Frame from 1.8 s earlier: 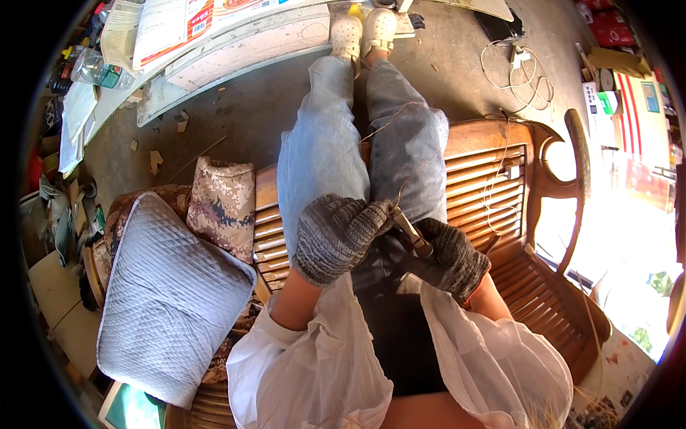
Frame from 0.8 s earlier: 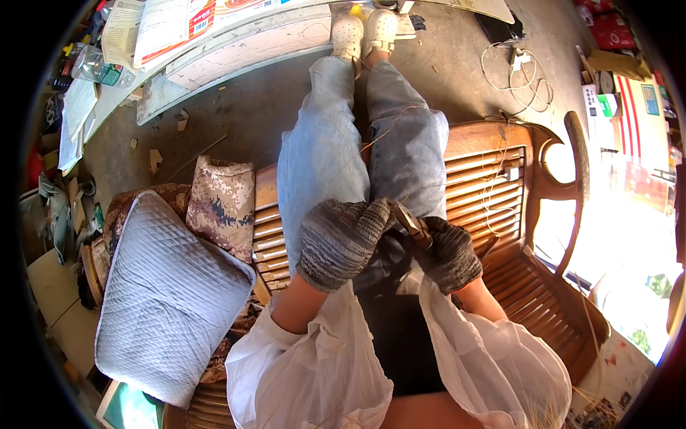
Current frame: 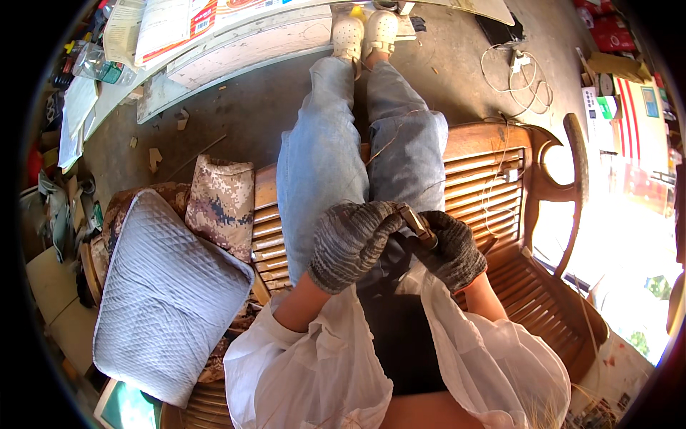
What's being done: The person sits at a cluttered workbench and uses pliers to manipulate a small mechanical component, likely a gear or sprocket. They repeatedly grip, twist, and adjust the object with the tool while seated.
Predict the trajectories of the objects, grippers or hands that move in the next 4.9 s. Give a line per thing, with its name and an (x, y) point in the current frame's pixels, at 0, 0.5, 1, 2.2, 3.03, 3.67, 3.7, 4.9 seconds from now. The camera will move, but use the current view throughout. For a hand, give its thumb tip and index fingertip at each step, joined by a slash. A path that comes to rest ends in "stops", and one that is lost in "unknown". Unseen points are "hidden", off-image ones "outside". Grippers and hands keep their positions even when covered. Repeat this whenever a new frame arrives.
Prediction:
metal pliers with dark handles: (424, 235) (425, 233) (429, 242) (423, 236) (424, 238) (467, 187) (471, 186) (493, 169)
thin bent copper wire: (402, 123) (402, 127) (405, 135) (397, 130) (401, 129) (399, 147) (399, 149) (412, 126)
left hand: (387, 229)/(400, 215) (392, 223)/(398, 212) (385, 232)/(393, 215) (384, 227)/(389, 214) (386, 221)/(393, 216) (417, 238)/(417, 207) (413, 237)/(412, 204) (383, 242)/(379, 183)
right hand: (410, 247)/(415, 221) (411, 244)/(417, 220) (401, 264)/(398, 239) (407, 252)/(409, 236) (406, 258)/(406, 235) (449, 200)/(443, 191) (455, 197)/(449, 188) (477, 184)/(471, 168)

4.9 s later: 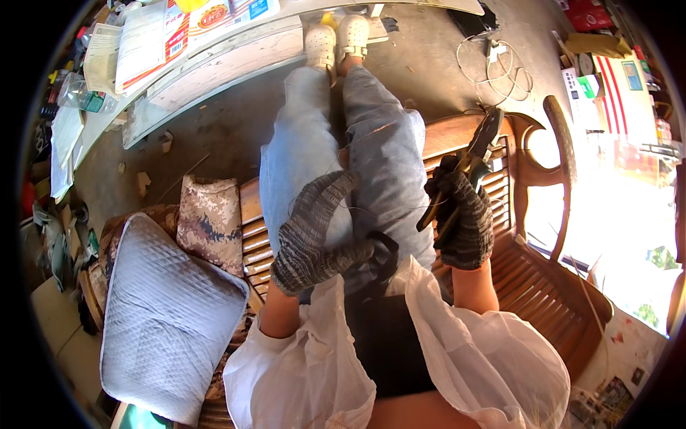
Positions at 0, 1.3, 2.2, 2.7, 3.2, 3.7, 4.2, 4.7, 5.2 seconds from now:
metal pliers with dark handles: (469, 161) (397, 238) (403, 238) (404, 237) (404, 237) (405, 237) (405, 232) (397, 244) (402, 231)
thin bent copper wire: (384, 127) (369, 129) (371, 130) (367, 120) (375, 136) stops
left hand: (364, 244)/(354, 186) (343, 222)/(344, 206) (351, 223)/(353, 209) (359, 221)/(363, 206) (356, 220)/(359, 203) (359, 219)/(361, 203) (358, 221)/(358, 205) (346, 214)/(354, 202) (353, 214)/(362, 198)
right hand: (454, 177)/(448, 162) (387, 268)/(382, 241) (393, 260)/(392, 244) (388, 272)/(389, 242) (386, 270)/(390, 242) (387, 268)/(392, 245) (397, 241)/(400, 232) (388, 260)/(381, 243) (388, 254)/(384, 237)

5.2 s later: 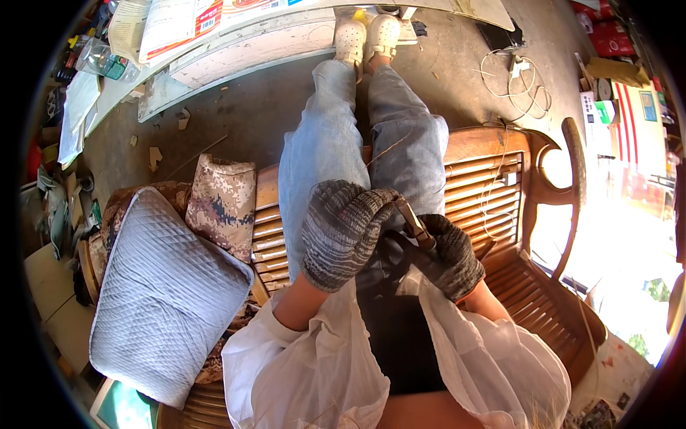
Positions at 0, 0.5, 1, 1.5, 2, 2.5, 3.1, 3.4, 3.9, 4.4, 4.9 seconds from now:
thin bent copper wire: (407, 135) (410, 131) (413, 140) (411, 138) (407, 157) (413, 140) (410, 143) (407, 155) (411, 138) (410, 150) (407, 156)
left hand: (380, 211)/(390, 196) (380, 209)/(389, 196) (389, 216)/(398, 200) (385, 210)/(394, 196) (389, 219)/(402, 205) (387, 217)/(398, 203) (383, 216)/(394, 204) (385, 212)/(396, 201) (383, 209)/(390, 195) (378, 200)/(386, 190) (380, 200)/(390, 189)
right hand: (406, 254)/(403, 237) (407, 248)/(409, 233) (409, 248)/(413, 225) (410, 243)/(416, 224) (405, 243)/(410, 228) (405, 243)/(410, 229) (408, 244)/(408, 233) (407, 253)/(407, 238) (405, 244)/(403, 235) (407, 257)/(405, 247) (409, 257)/(409, 245)

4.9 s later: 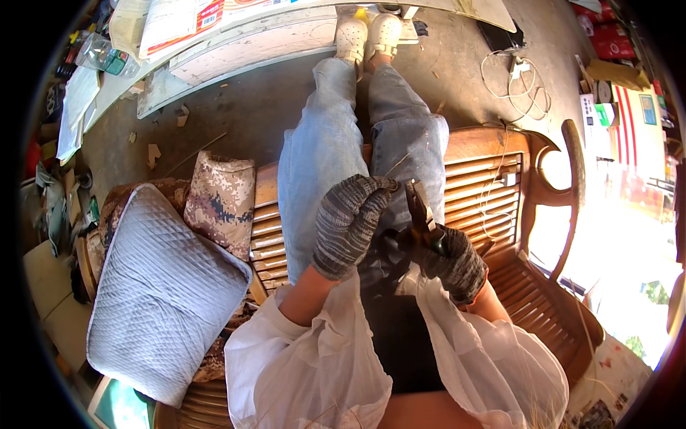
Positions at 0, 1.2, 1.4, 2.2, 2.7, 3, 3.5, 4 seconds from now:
metal pliers with dark handles: (426, 223) (423, 224) (423, 224) (422, 228) (434, 214) (454, 179) (473, 169) (447, 185)
thin bent copper wire: (408, 154) (413, 146) (413, 148) (403, 148) (415, 143) (411, 163) (411, 173) (407, 169)
left hand: (381, 199)/(391, 187) (381, 205)/(397, 170) (383, 202)/(396, 176) (372, 193)/(383, 172) (379, 203)/(392, 184) (388, 217)/(399, 206) (392, 215)/(408, 197) (369, 199)/(375, 180)
right hand: (409, 256)/(409, 244) (408, 252)/(408, 239) (408, 250)/(409, 240) (407, 250)/(405, 234) (417, 238)/(415, 218) (433, 198)/(430, 178) (445, 188)/(444, 164) (425, 212)/(428, 181)

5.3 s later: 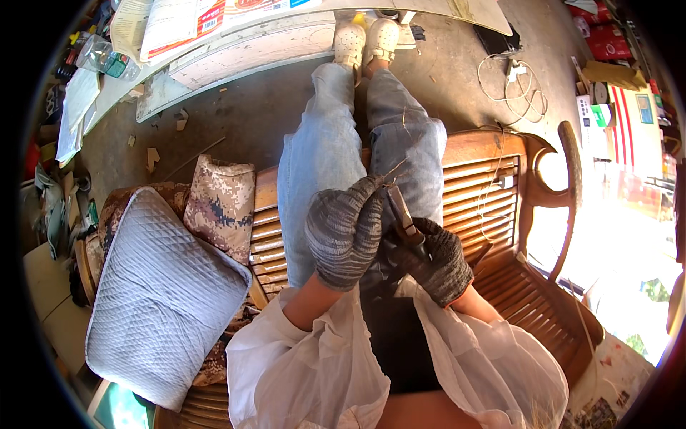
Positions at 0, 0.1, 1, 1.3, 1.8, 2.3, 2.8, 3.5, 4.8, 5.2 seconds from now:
metal pliers with dark handles: (408, 228) (409, 230) (411, 230) (412, 231) (415, 230) (415, 229) (414, 230) (439, 213) (460, 203) (430, 222)
thin bent copper wire: (407, 145) (407, 144) (412, 143) (414, 142) (413, 143) (409, 146) (414, 145) (406, 157) (403, 158) (397, 130)
left hand: (375, 201)/(376, 184) (375, 200)/(377, 182) (375, 201)/(377, 181) (375, 201)/(377, 183) (378, 201)/(383, 184) (378, 200)/(381, 183) (379, 202)/(383, 185) (377, 205)/(370, 165) (382, 216)/(384, 200) (375, 211)/(379, 198)
right hand: (393, 256)/(395, 230) (394, 258)/(396, 230) (397, 261)/(399, 228) (397, 258)/(397, 232) (398, 256)/(397, 228) (398, 253)/(397, 232) (397, 253)/(396, 233) (419, 235)/(418, 224) (448, 220)/(438, 202) (414, 250)/(413, 219)

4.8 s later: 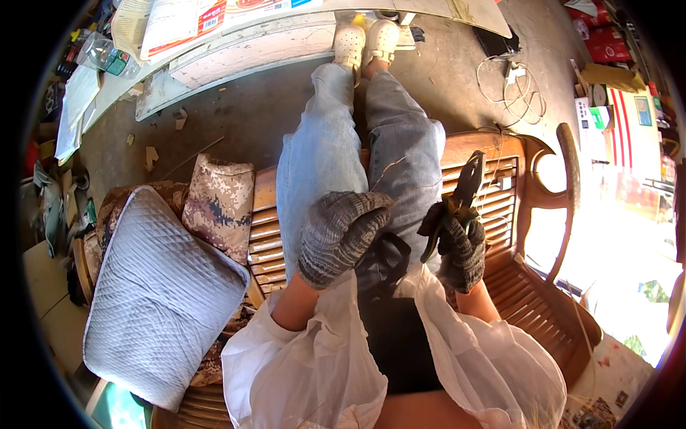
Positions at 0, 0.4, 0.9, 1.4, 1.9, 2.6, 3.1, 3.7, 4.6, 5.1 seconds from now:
metal pliers with dark handles: (459, 204) (429, 222) (417, 232) stops
thin bent copper wire: (403, 159) (396, 131) (394, 129) (396, 127) (394, 128) (399, 132) (405, 143) (402, 138) (401, 137) (389, 120)
left hand: (381, 217)/(383, 201) (375, 212)/(378, 198) (373, 214)/(379, 198) (372, 216)/(383, 198) (371, 218)/(384, 199) (379, 211)/(382, 196) (380, 210)/(387, 192) (378, 213)/(385, 198) (374, 214)/(386, 197) (366, 210)/(384, 190)
right hand: (447, 220)/(437, 203) (412, 251)/(411, 219) (400, 261)/(400, 232) (399, 261)/(400, 236) (400, 259)/(399, 235) (405, 253)/(405, 238) (399, 255)/(398, 233) (404, 257)/(402, 235) (405, 258)/(403, 236) (403, 260)/(404, 242)

